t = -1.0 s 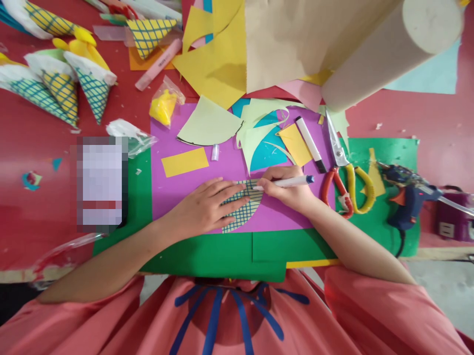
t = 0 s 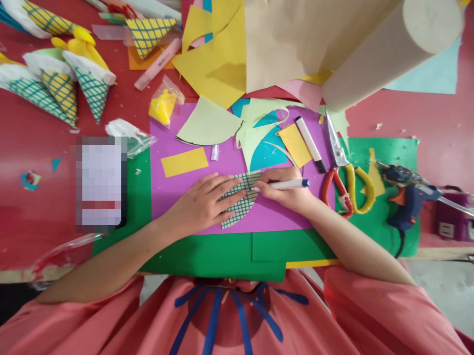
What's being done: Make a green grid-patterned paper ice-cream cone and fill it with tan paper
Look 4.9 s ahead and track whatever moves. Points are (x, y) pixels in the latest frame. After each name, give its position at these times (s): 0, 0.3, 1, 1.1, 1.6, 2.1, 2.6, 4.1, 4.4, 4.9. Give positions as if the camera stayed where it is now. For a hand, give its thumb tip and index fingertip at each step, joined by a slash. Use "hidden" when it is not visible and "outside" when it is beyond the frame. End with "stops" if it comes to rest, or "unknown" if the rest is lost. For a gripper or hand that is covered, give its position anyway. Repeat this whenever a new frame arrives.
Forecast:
white marker with blue end: (281, 185) (281, 186) (279, 185) (279, 185) (280, 188) (286, 185) (287, 181) (288, 179) (283, 180) (283, 181)
left hand: (231, 210)/(245, 193) (230, 210)/(245, 193) (229, 204)/(242, 185) (229, 204)/(242, 185) (229, 204)/(241, 185) (229, 204)/(242, 187) (234, 221)/(249, 203) (233, 216)/(249, 196) (232, 214)/(248, 195) unknown
right hand: (255, 183)/(264, 194) (255, 187)/(267, 197) (253, 183)/(257, 188) (253, 183)/(258, 190) (253, 188)/(264, 198) (258, 183)/(263, 194) (259, 175)/(260, 183) (260, 173)/(264, 183) (255, 175)/(260, 184) (256, 177)/(261, 187)

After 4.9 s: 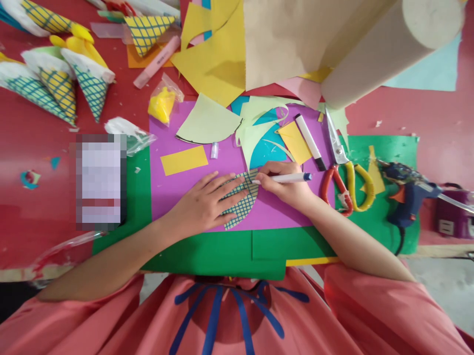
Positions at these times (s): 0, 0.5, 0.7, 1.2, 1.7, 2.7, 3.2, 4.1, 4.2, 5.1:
right hand: (256, 174)/(261, 184) (257, 178)/(267, 191) (259, 174)/(263, 186) (256, 176)/(260, 186) (256, 182)/(268, 193) (257, 171)/(262, 181) (256, 172)/(262, 181) (259, 176)/(271, 188) (260, 174)/(270, 186) (258, 175)/(267, 188)

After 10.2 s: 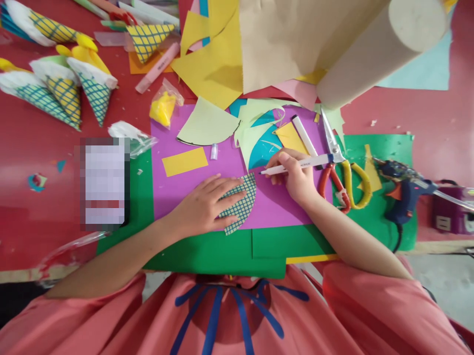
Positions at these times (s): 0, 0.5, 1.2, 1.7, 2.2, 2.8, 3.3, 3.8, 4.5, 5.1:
green grid-patterned paper sector: (240, 203) (240, 203) (240, 203) (240, 203) (240, 203) (240, 203) (233, 205) (233, 194) (232, 173) (232, 173)
white marker with blue end: (298, 164) (296, 158) (272, 175) (251, 188) (234, 185) (233, 175) (205, 130) (201, 137) stops
clear marker cap: (214, 151) (217, 159) (236, 179) (217, 193) (205, 189) (203, 182) hidden hidden (188, 156) (188, 156)
left hand: (235, 214)/(247, 194) (211, 163)/(221, 157) (234, 182)/(234, 176) (237, 192)/(231, 185) (232, 189)/(234, 179) (225, 177)/(229, 169) (218, 171)/(221, 151) (218, 175)/(226, 161) (219, 170)/(225, 155) (223, 176)/(229, 155)
right hand: (277, 152)/(270, 171) (279, 149)/(274, 150) (270, 165)/(262, 168) (254, 190)/(253, 180) (250, 187)/(253, 182) (255, 174)/(256, 164) (248, 186)/(251, 180) (260, 178)/(262, 180) (250, 202)/(243, 197) (249, 203)/(244, 200)

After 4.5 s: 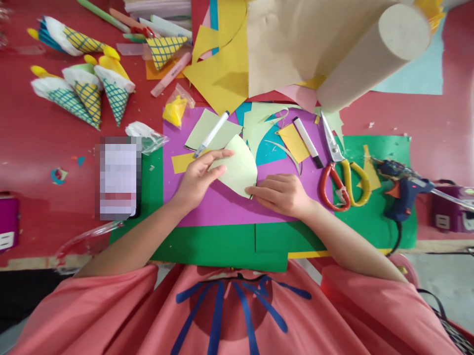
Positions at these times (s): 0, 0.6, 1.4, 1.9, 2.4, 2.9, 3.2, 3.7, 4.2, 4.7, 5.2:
green grid-patterned paper sector: (238, 168) (239, 168) (244, 175) (247, 178) (248, 178) (246, 175) (246, 175) (245, 175) (248, 172) (244, 174) (241, 175)
left hand: (226, 166)/(232, 153) (230, 171)/(236, 152) (240, 191)/(246, 167) (240, 187)/(250, 170) (237, 181)/(240, 165) (231, 170)/(230, 161) (231, 170)/(230, 161) (231, 169)/(229, 160) (227, 166)/(222, 155) (219, 159)/(213, 145) (234, 170)/(229, 174)
right hand: (254, 196)/(247, 191) (254, 197)/(248, 195) (260, 171)/(264, 174) (257, 171)/(264, 176) (261, 168)/(264, 171) (261, 167)/(265, 172) (262, 166)/(264, 173) (262, 166)/(264, 173) (266, 162)/(268, 169) (261, 169)/(263, 175) (260, 173)/(262, 179)

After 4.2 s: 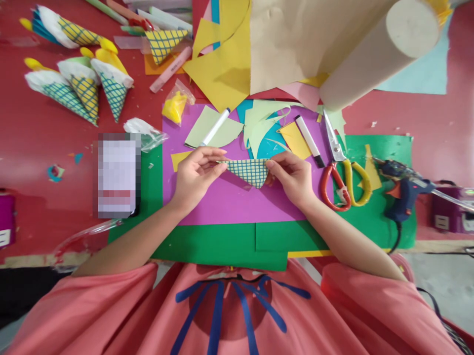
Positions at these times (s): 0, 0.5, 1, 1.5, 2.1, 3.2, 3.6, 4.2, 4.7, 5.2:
green grid-patterned paper sector: (249, 171) (245, 173) (242, 174) (243, 172) (244, 166) (244, 168) (249, 172) (251, 171) (255, 165) (258, 164)
left hand: (227, 164)/(222, 153) (220, 157)/(214, 143) (234, 168)/(230, 172) (236, 171)/(231, 184) (241, 178)/(236, 189) (237, 175)/(235, 156) (237, 171)/(233, 166) (235, 167)/(235, 164) (234, 167)/(235, 164) (226, 162)/(229, 159)
right hand: (267, 160)/(269, 168) (262, 168)/(264, 174) (262, 172)/(263, 178) (262, 169)/(266, 178) (266, 164)/(270, 174) (260, 169)/(261, 171) (254, 179)/(254, 162) (254, 171)/(253, 169) (258, 167)/(255, 170) (263, 163)/(264, 172)

